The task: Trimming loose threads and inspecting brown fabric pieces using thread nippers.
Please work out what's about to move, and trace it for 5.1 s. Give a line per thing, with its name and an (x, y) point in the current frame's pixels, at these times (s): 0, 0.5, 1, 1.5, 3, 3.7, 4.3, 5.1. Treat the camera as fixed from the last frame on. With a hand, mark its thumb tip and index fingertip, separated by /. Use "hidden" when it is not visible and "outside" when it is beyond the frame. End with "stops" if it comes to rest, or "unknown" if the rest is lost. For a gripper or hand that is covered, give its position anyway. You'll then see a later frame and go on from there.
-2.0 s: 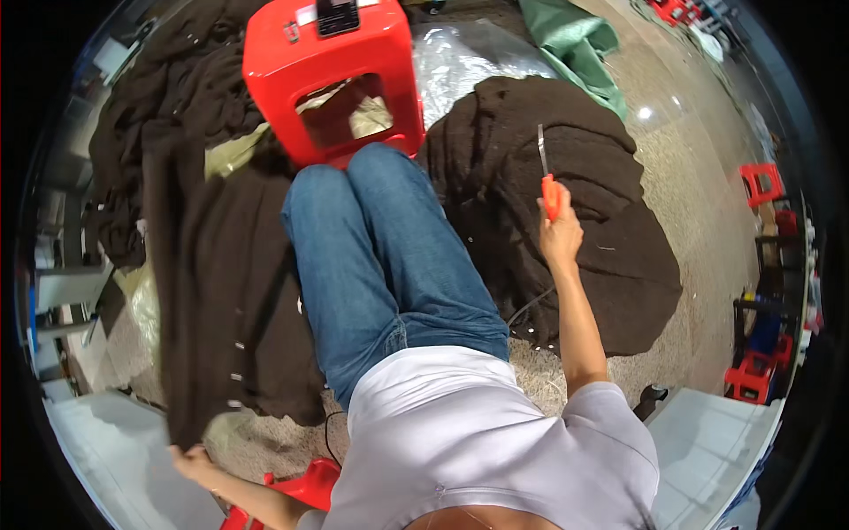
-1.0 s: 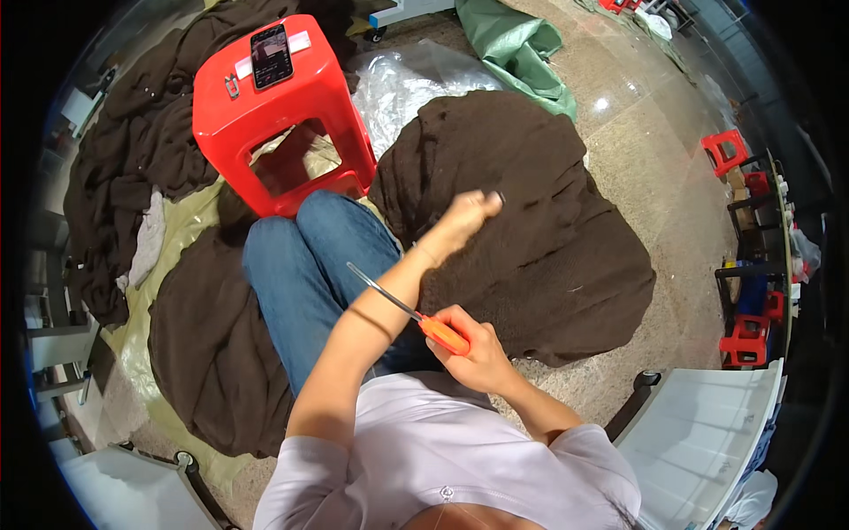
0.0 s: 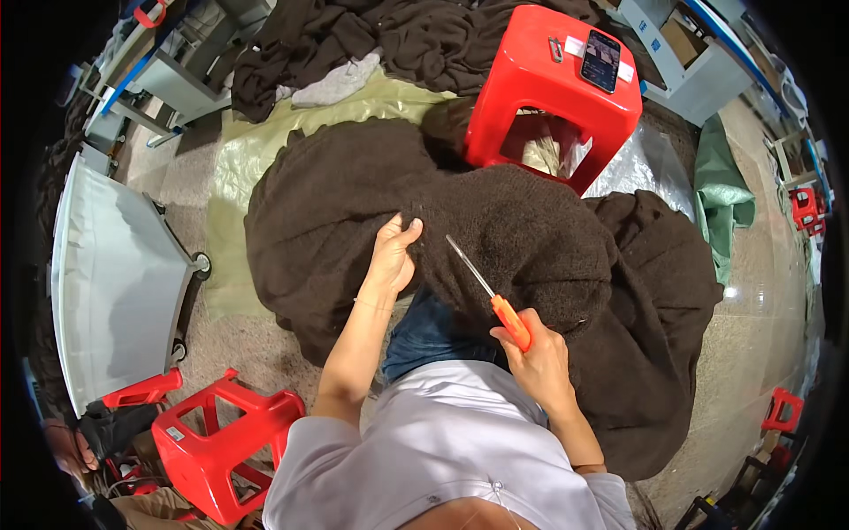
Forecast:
orange air blow gun: (503, 310) (510, 323) (528, 335) (547, 338) (642, 345) (567, 349) (619, 289) (501, 365)
brown knit cardigan: (517, 252) (520, 253) (542, 266) (551, 270) (562, 282) (517, 256) (463, 256) (503, 257)
left hand: (422, 221)/(427, 203) (429, 231)/(430, 209) (399, 233)/(409, 221) (485, 273)/(457, 232) (504, 277)/(523, 271) (428, 263)/(425, 243) (358, 100)/(348, 90) (380, 232)/(380, 234)
right hand: (495, 331)/(519, 331) (504, 343)/(523, 339) (521, 355)/(540, 350) (535, 354)/(554, 348) (622, 346)/(619, 342) (549, 370)/(589, 337) (592, 306)/(601, 299) (504, 382)/(507, 363)

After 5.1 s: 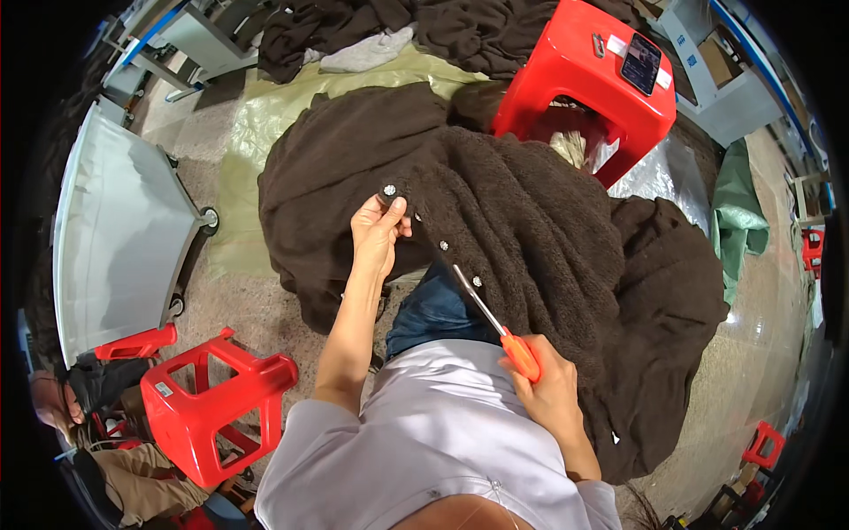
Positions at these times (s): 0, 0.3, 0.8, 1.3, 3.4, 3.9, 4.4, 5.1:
orange air blow gun: (512, 347) (507, 320) (509, 325) (517, 348) (643, 349) (625, 345) (638, 438) (527, 312)
brown knit cardigan: (524, 238) (522, 238) (526, 238) (520, 239) (353, 143) (341, 173) stops
brown knit cardigan: hidden hidden hidden hidden (717, 343) (717, 343) (680, 342) (562, 229)
left hand: (402, 198)/(401, 200) (411, 204)/(414, 199) (407, 201)/(413, 191) (425, 223)/(433, 214) (193, 157)/(185, 148) (308, 204)/(291, 199) (671, 289)/(666, 315) (438, 196)/(443, 189)
right hand: (513, 365)/(519, 346) (500, 341)/(517, 335) (502, 345)/(517, 336) (514, 365)/(528, 357) (613, 338)/(640, 345) (599, 349)/(608, 348) (593, 433)/(613, 426) (518, 336)/(534, 317)

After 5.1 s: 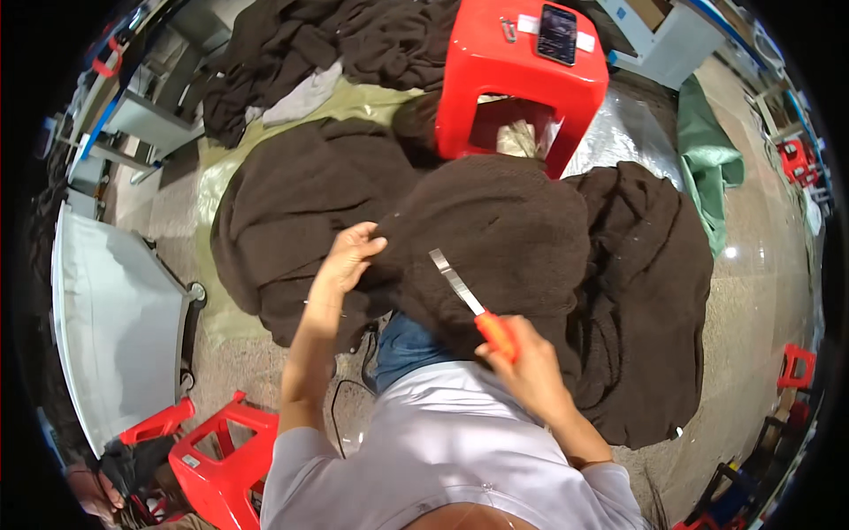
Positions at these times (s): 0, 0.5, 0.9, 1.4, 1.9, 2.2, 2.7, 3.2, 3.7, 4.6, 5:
orange air blow gun: (488, 326) (501, 307) (497, 308) (495, 321) (503, 324) (498, 337) (578, 306) (652, 304) (555, 298) (651, 255) (496, 346)
brown knit cardigan: (484, 245) (461, 241) (456, 243) (463, 250) (448, 258) (451, 257) (467, 275) (451, 237) (441, 216) (462, 263) (458, 256)
left hand: (383, 232)/(387, 223) (405, 191)/(412, 187) (380, 196)/(390, 194) (411, 228)/(418, 218) (380, 232)/(388, 225) (404, 266)/(408, 252) (448, 291)/(441, 289) unknown
right hand: (485, 351)/(497, 329) (489, 326)/(513, 320) (489, 328)/(506, 323) (487, 339)/(508, 337) (495, 344)/(509, 340) (496, 357)/(513, 352) (562, 318)/(563, 311) (629, 304)/(640, 293) (531, 315)/(562, 282) (625, 271)/(646, 257) (494, 355)/(503, 342)

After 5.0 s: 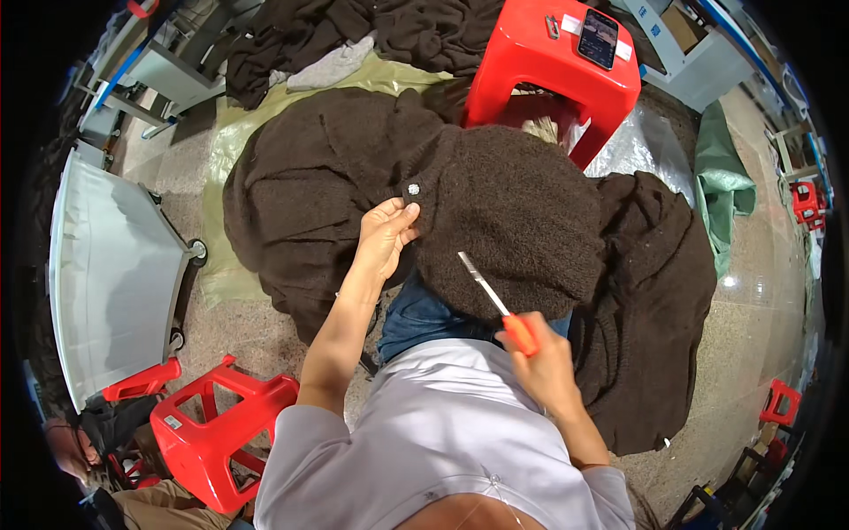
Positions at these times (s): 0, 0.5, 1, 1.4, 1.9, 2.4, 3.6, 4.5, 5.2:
orange air blow gun: (513, 326) (499, 313) (496, 320) (501, 333) (508, 334) (505, 354) (604, 319) (626, 299) (641, 286)
brown knit cardigan: (511, 219) (510, 223) (510, 221) (508, 221) (506, 222) (506, 223) (506, 235) (334, 187) (323, 181)
left hand: (415, 207)/(417, 202) (411, 206)/(424, 204) (396, 218)/(400, 214) (412, 239)/(419, 231) (398, 230)/(412, 222) (417, 244)/(419, 238) (418, 170)/(428, 199) (230, 299)/(225, 289) (399, 186)/(398, 175)
right hand: (510, 336)/(521, 323) (487, 322)/(503, 316) (485, 329)/(500, 319) (498, 342)/(510, 332) (500, 345)/(511, 336) (502, 366)/(513, 353) (586, 316)/(590, 318) (613, 294)/(625, 288) (633, 295)/(650, 293)

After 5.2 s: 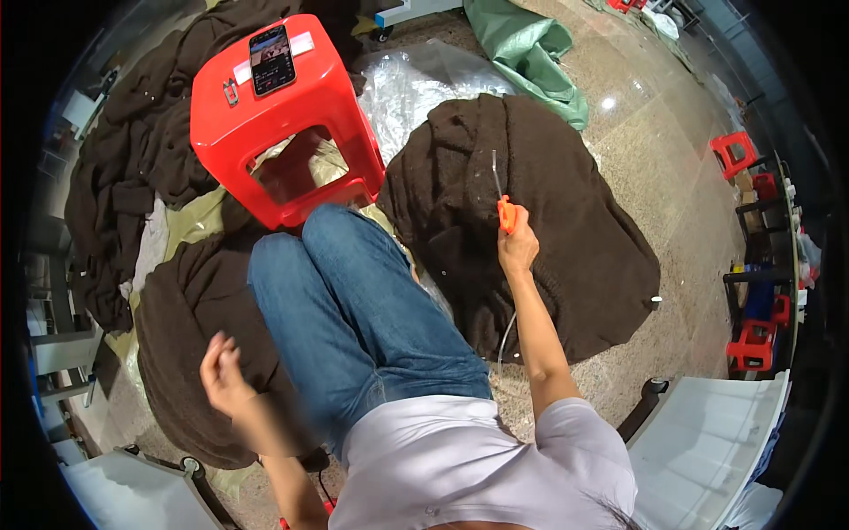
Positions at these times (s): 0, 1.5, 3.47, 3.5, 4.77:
orange air blow gun: (505, 211) (395, 323) (406, 399) (408, 396) (449, 320)
brown knit cardigan: (544, 219) (350, 277) (344, 301) (345, 297) (351, 288)
left hand: (224, 354)/(219, 343) (263, 323)/(261, 307) (281, 367)/(275, 346) (281, 368)/(276, 347) (254, 368)/(258, 374)
right hand: (505, 224)/(518, 210) (395, 352)/(388, 329) (421, 408)/(437, 385) (423, 406)/(439, 383) (443, 371)/(457, 309)

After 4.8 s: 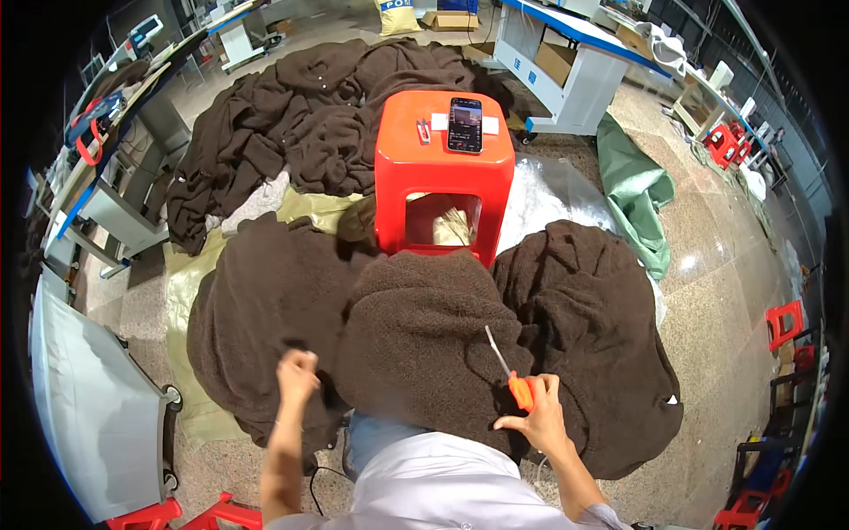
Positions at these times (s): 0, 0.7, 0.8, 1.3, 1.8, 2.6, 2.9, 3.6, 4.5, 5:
orange air blow gun: (517, 387) (579, 393) (583, 336) (526, 369) (451, 417) (447, 421) (475, 414) (495, 427) (496, 433) (525, 388)
brown knit cardigan: (431, 338) (366, 378) (385, 356) (433, 332) (416, 340) (423, 340) (429, 331) (430, 337) stops
left hand: (313, 357)/(313, 364) (173, 349)/(191, 351) (187, 213)/(195, 210) (355, 335)/(365, 328) (344, 355)/(349, 349) (352, 353)/(353, 346) (400, 373)/(395, 357) (387, 365)/(395, 360) (405, 380)/(413, 385) (336, 319)/(359, 327)
right hand: (495, 426)/(526, 381) (550, 428)/(546, 399) (547, 370)/(548, 338) (512, 383)/(518, 362) (449, 433)/(453, 418) (450, 436)/(454, 423) (465, 426)/(473, 414) (484, 440)/(496, 433) (496, 445)/(500, 435) (508, 394)/(514, 390)

